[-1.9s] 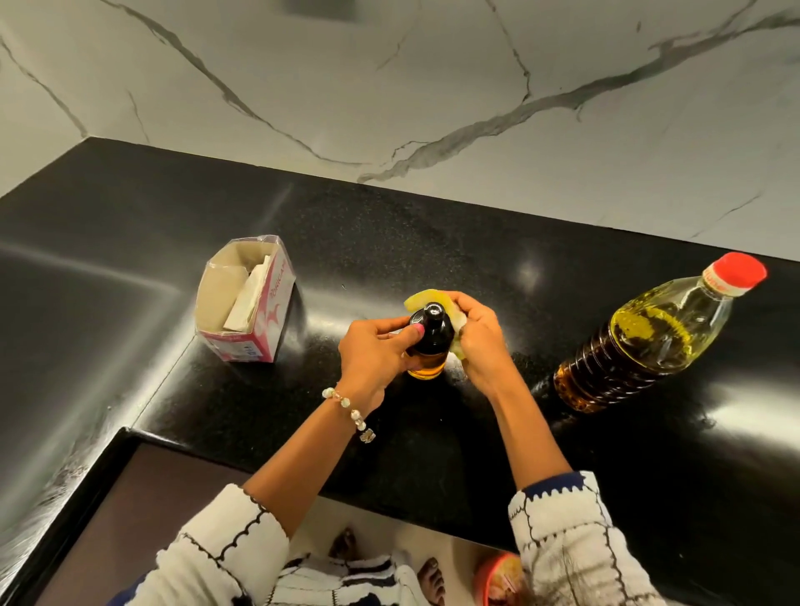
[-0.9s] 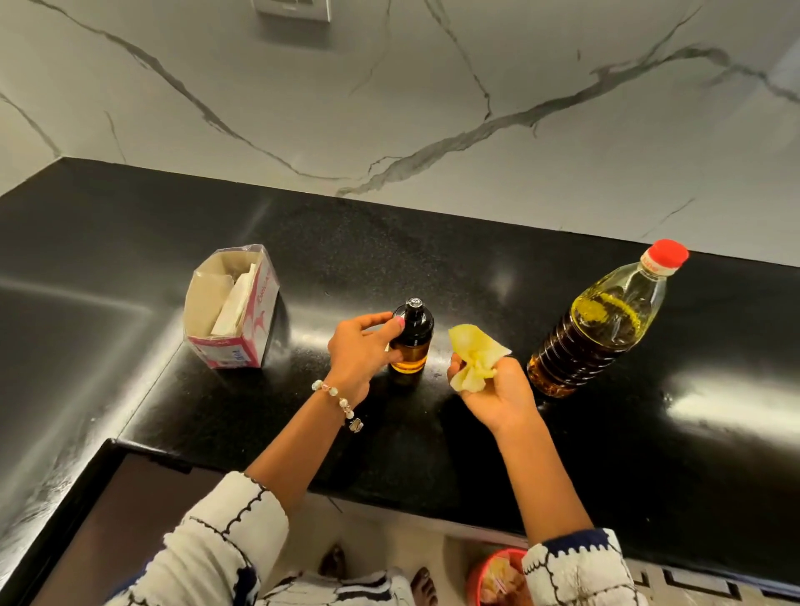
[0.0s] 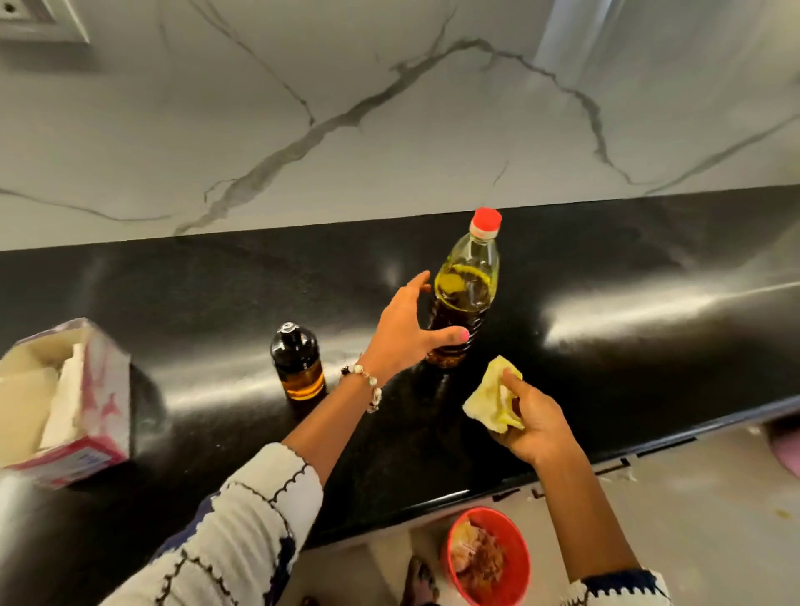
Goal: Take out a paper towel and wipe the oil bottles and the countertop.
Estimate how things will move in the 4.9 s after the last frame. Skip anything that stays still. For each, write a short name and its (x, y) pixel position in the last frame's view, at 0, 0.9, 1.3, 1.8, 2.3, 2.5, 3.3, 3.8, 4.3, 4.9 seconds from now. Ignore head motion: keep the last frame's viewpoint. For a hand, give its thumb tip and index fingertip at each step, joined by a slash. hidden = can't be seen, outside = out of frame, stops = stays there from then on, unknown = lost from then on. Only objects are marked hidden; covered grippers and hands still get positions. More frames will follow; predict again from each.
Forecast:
large oil bottle with red cap: (462, 294) (432, 232) (351, 196) (350, 212) (344, 213) (358, 217) (360, 227) (359, 227) (349, 233) (381, 249)
oil-stained paper towel: (495, 396) (495, 327) (432, 344) (398, 350) (396, 354) (470, 343) (480, 365) (408, 341) (433, 328) (453, 356)
left hand: (469, 332)/(427, 271) (453, 244)/(407, 224) (380, 203)/(332, 193) (380, 219)/(336, 203) (377, 221)/(330, 204) (393, 225)/(346, 206) (394, 235)/(349, 209) (395, 236)/(349, 212) (387, 240)/(341, 215) (418, 259)/(375, 232)
right hand: (497, 370)/(490, 377) (502, 340)/(501, 329) (437, 363)/(418, 333) (397, 368)/(378, 336) (396, 377)/(381, 341) (480, 366)/(464, 335) (503, 335)/(512, 322) (383, 362)/(383, 331) (390, 342)/(401, 311) (423, 369)/(438, 334)

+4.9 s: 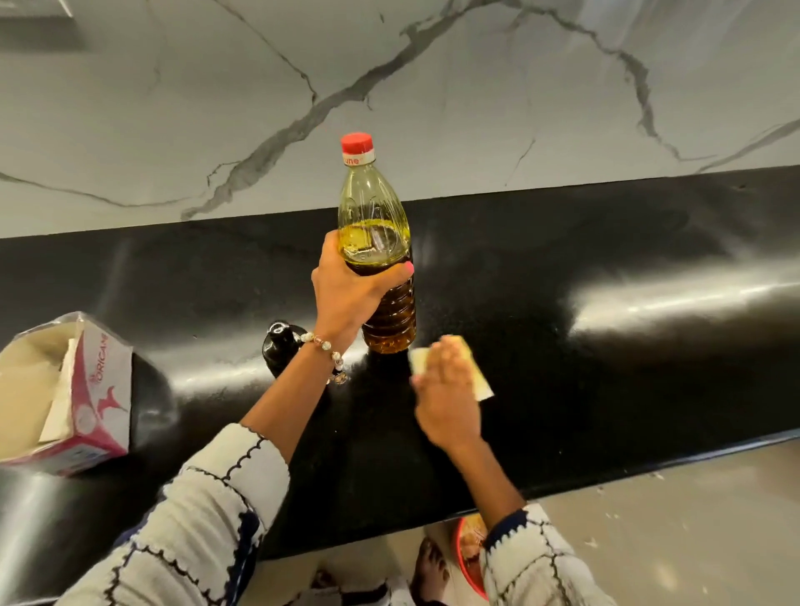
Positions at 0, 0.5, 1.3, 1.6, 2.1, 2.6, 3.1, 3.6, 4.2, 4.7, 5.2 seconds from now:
small oil dispenser bottle with black cap: (285, 350) (285, 350) (285, 350) (285, 350) (285, 350) (285, 350) (285, 350) (293, 362) (256, 355) (183, 332) (158, 325)
large oil bottle with red cap: (376, 250) (450, 265) (461, 274) stops
oil-stained paper towel: (452, 367) (539, 390) (405, 397) (393, 388) (389, 380) (389, 380) (390, 381) (365, 364) (347, 383) (252, 398) (215, 389)
left hand: (410, 266)/(365, 235) (482, 293)/(438, 248) (332, 322)/(319, 308) (298, 329)/(290, 311) (271, 336)/(257, 320) (290, 331)/(279, 309) (296, 340)/(288, 304) (329, 388)/(297, 342) (287, 371)/(252, 341) (214, 346)/(171, 318) (184, 342)/(136, 318)
right hand: (419, 380)/(437, 342) (518, 390)/(530, 359) (390, 406)/(393, 365) (373, 393)/(374, 354) (371, 387)/(369, 350) (372, 387)/(370, 351) (371, 388)/(369, 352) (340, 382)/(339, 345) (332, 409)/(318, 372) (237, 431)/(232, 388) (180, 428)/(184, 380)

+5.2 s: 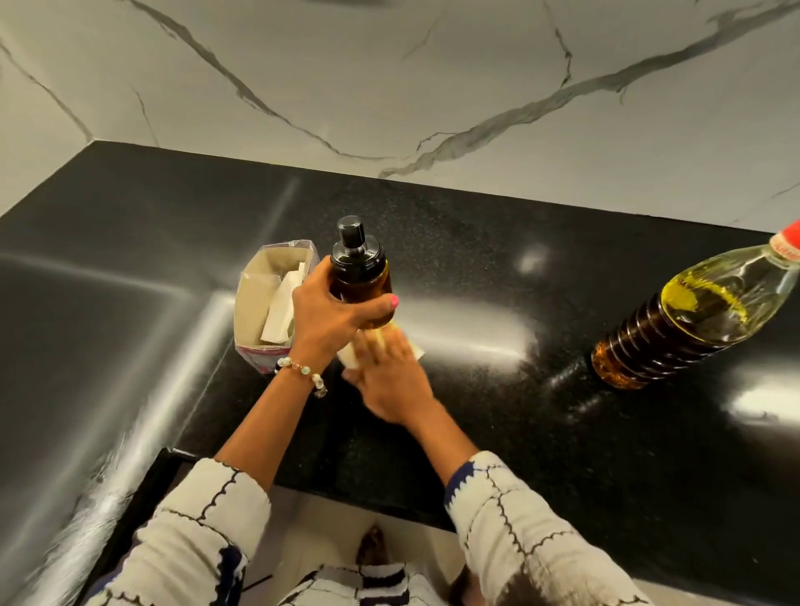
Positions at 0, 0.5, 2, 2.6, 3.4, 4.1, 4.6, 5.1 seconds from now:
small oil dispenser bottle with black cap: (361, 275) (396, 312) (488, 332) stops
oil-stained paper towel: (381, 346) (532, 366) (518, 433) (650, 471) (529, 456) (483, 482) (444, 489) (520, 493)
left hand: (395, 300)/(363, 266) (429, 337)/(401, 296) (469, 379)/(462, 358) (493, 399)/(497, 388) (419, 391)/(426, 383) (459, 414)/(465, 406) (413, 415)/(419, 414) (524, 486)/(528, 470)
right hand: (348, 371)/(357, 328) (494, 358)/(535, 338) (508, 457)/(499, 405) (611, 471)/(639, 441) (536, 489)/(519, 437) (467, 526)/(470, 453) (457, 475)/(444, 455) (529, 490)/(517, 457)

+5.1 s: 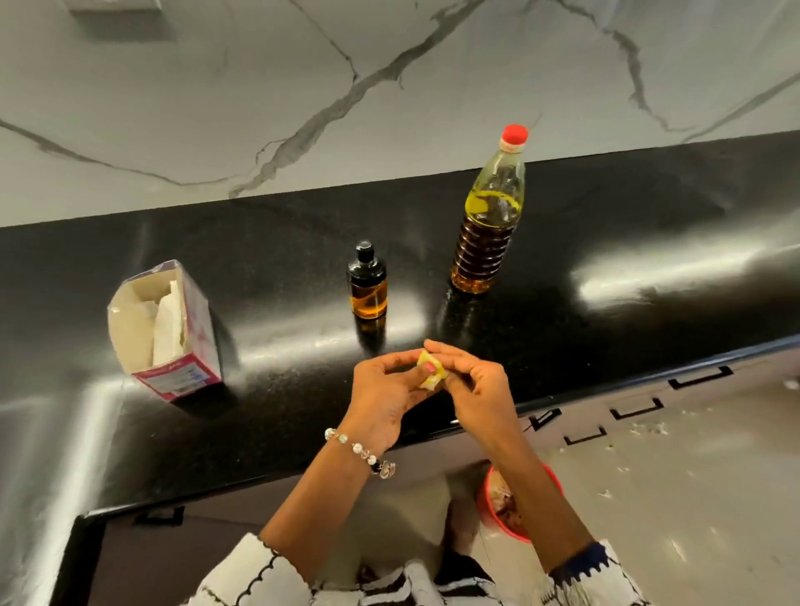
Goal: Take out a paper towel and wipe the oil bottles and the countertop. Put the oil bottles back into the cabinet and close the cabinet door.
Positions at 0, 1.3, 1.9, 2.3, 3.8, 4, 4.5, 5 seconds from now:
oil-stained paper towel: (431, 370) (590, 476) hidden hidden hidden hidden hidden hidden
left hand: (433, 366)/(433, 355) (575, 468)/(566, 460) (614, 419)/(621, 417) (507, 286)/(522, 279) unknown
right hand: (441, 373)/(424, 351) (605, 502)/(598, 493) (667, 391)/(663, 383) (582, 270)/(575, 267) outside unknown

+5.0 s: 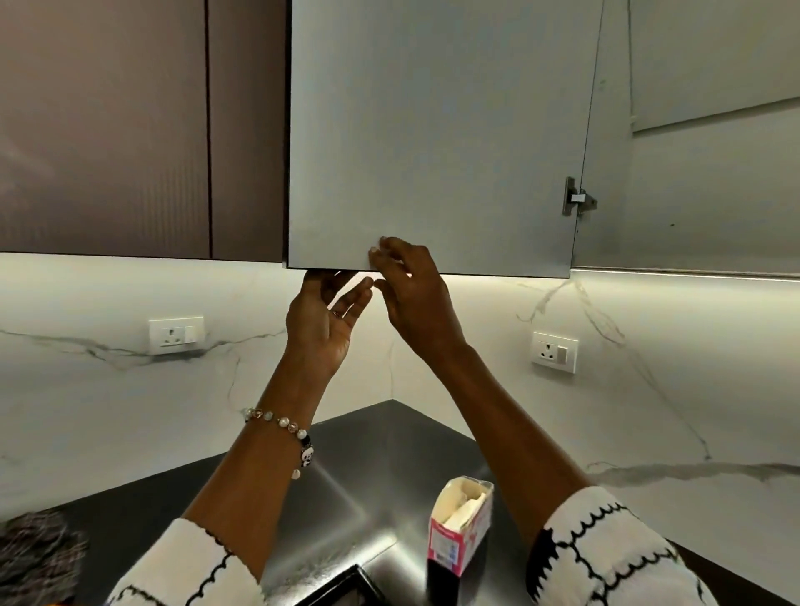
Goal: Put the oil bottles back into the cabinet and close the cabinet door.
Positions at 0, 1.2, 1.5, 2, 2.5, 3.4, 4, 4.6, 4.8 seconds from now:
small oil dispenser bottle with black cap: outside outside outside outside (644, 572) (715, 208) (738, 219) (740, 219) (752, 212)
large oil bottle with red cap: outside outside outside outside (761, 588) outside outside outside outside
brown cabinet door with instruction sheet: (438, 137) (539, 176) stops
left hand: (329, 263)/(339, 257) (612, 605)/(587, 560) outside/(603, 592) outside (666, 604)/(653, 572) (758, 199)/(729, 196) (787, 208)/(742, 208) (770, 206)/(723, 205) (722, 188)/(718, 185)
right hand: (385, 285)/(381, 250) outside outside outside outside/(753, 595) outside outside outside outside

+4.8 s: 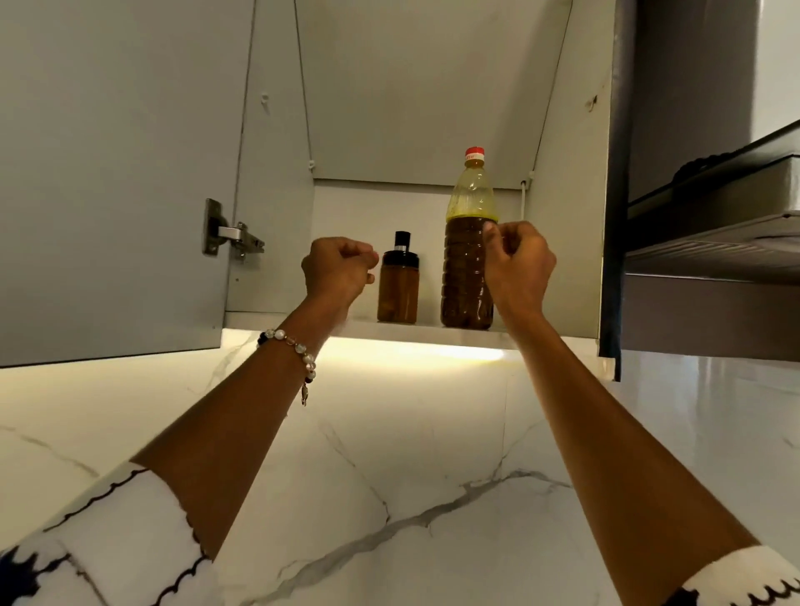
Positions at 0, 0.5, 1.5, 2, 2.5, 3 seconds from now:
brown cabinet door with instruction sheet: (115, 177) (115, 177) outside outside (413, 143) (402, 199)
left hand: (374, 252)/(370, 248) (118, 302)/(130, 291) unknown
right hand: (491, 222)/(496, 230) (314, 232)/(299, 250) unknown

